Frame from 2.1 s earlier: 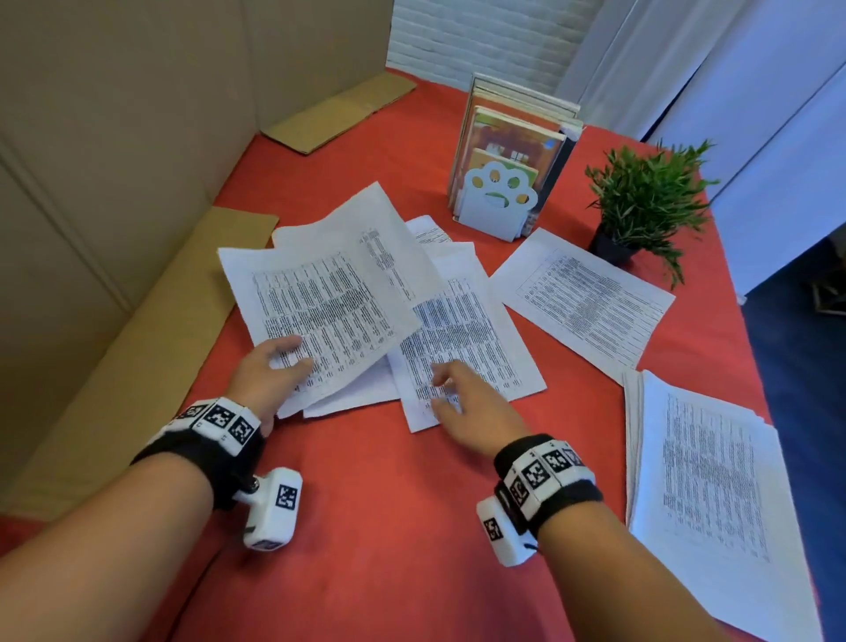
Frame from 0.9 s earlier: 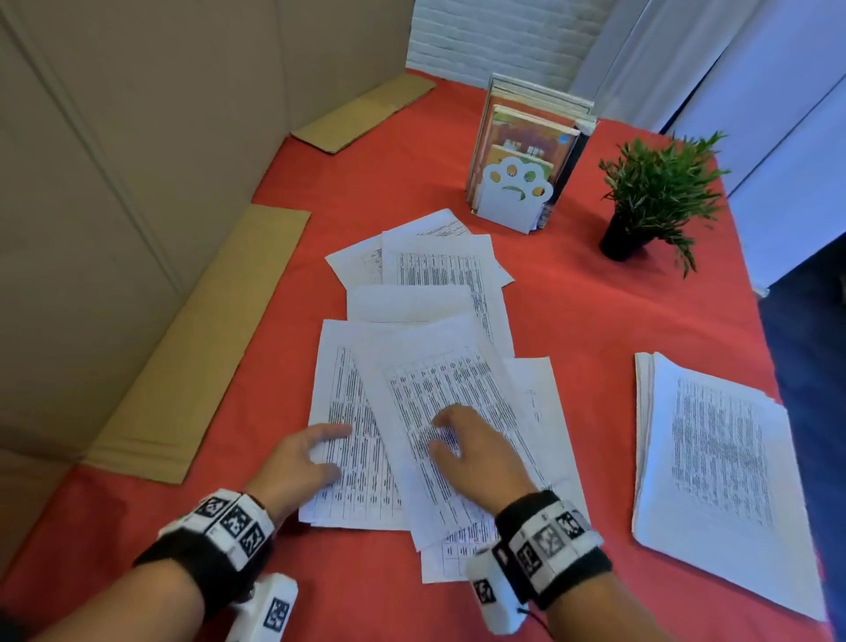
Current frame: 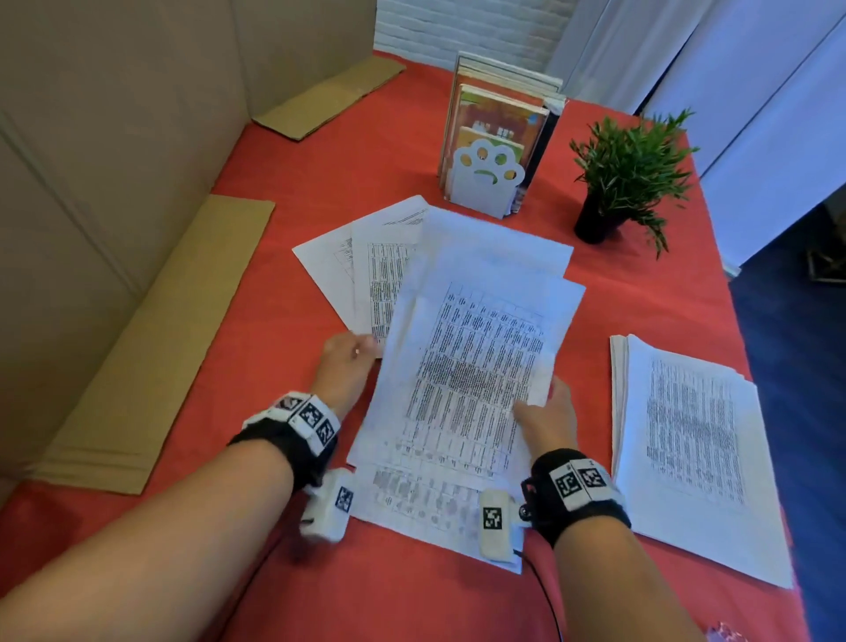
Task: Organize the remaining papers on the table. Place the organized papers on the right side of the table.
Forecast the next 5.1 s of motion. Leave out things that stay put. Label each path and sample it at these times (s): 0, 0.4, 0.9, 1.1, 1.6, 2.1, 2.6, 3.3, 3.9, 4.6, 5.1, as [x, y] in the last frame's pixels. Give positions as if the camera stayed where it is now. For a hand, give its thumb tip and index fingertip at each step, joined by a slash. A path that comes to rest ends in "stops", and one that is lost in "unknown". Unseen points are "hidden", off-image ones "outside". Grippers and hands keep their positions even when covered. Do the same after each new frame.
loose printed paper sheets: [463, 371] [470, 379] [451, 415] [447, 460] [426, 496] [405, 478] [396, 486] [431, 429] [417, 430] [510, 487] [495, 498]
neat stack of printed papers: [697, 450] [697, 450] [697, 450] [697, 450] [697, 450] [697, 450] [697, 450] [697, 450] [697, 450] [697, 450] [671, 440]
left hand: [372, 344]/[383, 350] [385, 327]/[374, 318] [333, 455]/[328, 435] [337, 534]/[332, 526] [317, 458]/[268, 450] [265, 393]/[247, 389] [341, 449]/[334, 412] [378, 438]/[353, 383] [366, 482]/[339, 406] [453, 496]/[452, 473] [461, 514]/[431, 488]
right hand: [523, 405]/[542, 377] [533, 412]/[533, 395] [527, 440]/[528, 418] [526, 475]/[526, 445] [509, 490]/[498, 468] [493, 511]/[495, 443] [469, 495]/[478, 435] [511, 480]/[543, 424] [461, 493]/[472, 438] [735, 525]/[744, 504] [742, 547]/[781, 543]

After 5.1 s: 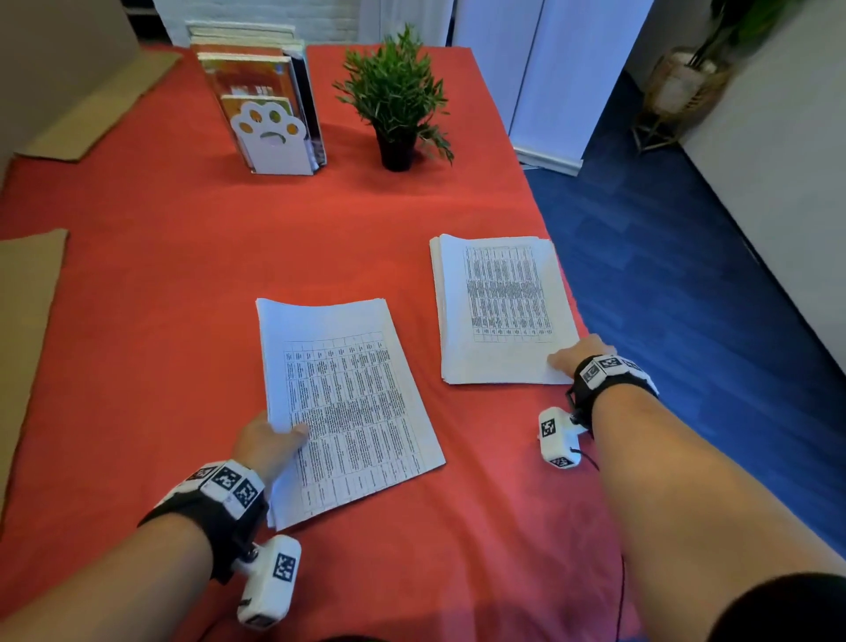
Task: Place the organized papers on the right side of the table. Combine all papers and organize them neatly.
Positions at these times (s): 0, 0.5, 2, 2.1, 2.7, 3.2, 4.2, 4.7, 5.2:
loose printed paper sheets: [344, 404] [324, 411] [245, 383] [236, 381] [202, 387] [230, 359] [224, 370] [218, 376] [243, 363]
left hand: [309, 426]/[287, 419] [290, 433]/[261, 428] [187, 409]/[168, 374] [177, 398]/[156, 362] [151, 379]/[85, 348] [169, 397]/[131, 348] [161, 354]/[137, 340] [26, 333]/[51, 329] [199, 385]/[169, 350]
right hand: [553, 363]/[585, 349] [539, 338]/[549, 332] [317, 395]/[317, 343] [317, 392]/[312, 333] [319, 341]/[268, 270] [120, 406]/[74, 320] [313, 351]/[303, 299] [316, 364]/[314, 310] [296, 375]/[296, 347]

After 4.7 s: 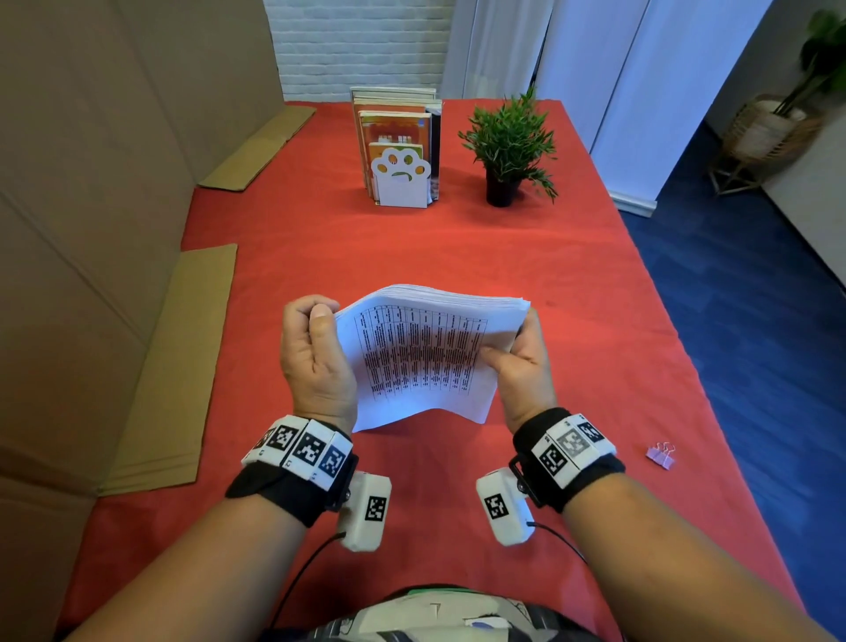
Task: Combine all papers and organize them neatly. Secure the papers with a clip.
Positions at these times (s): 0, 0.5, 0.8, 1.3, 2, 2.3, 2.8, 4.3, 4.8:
loose printed paper sheets: [426, 355] [417, 352] [428, 348] [447, 442] [436, 449] [432, 451] [435, 456] [433, 445] [429, 421]
pink binder clip: [660, 457] [660, 457] [660, 457] [580, 446] [466, 431] [458, 435] [458, 432] [427, 347] [410, 332]
left hand: [321, 308]/[337, 307] [382, 367]/[361, 338] [384, 361]/[382, 351] [405, 430]/[395, 426] [404, 438]/[392, 436] [397, 425]/[379, 405] [411, 368]/[403, 366] [409, 367]/[410, 367] [389, 354]/[392, 355]
right hand: [483, 357]/[490, 312] [460, 366]/[459, 343] [471, 359]/[470, 347] [647, 440]/[645, 423] [467, 422]/[471, 432] [457, 435]/[458, 439] [465, 437]/[455, 428] [440, 388]/[436, 387] [463, 362]/[488, 302]

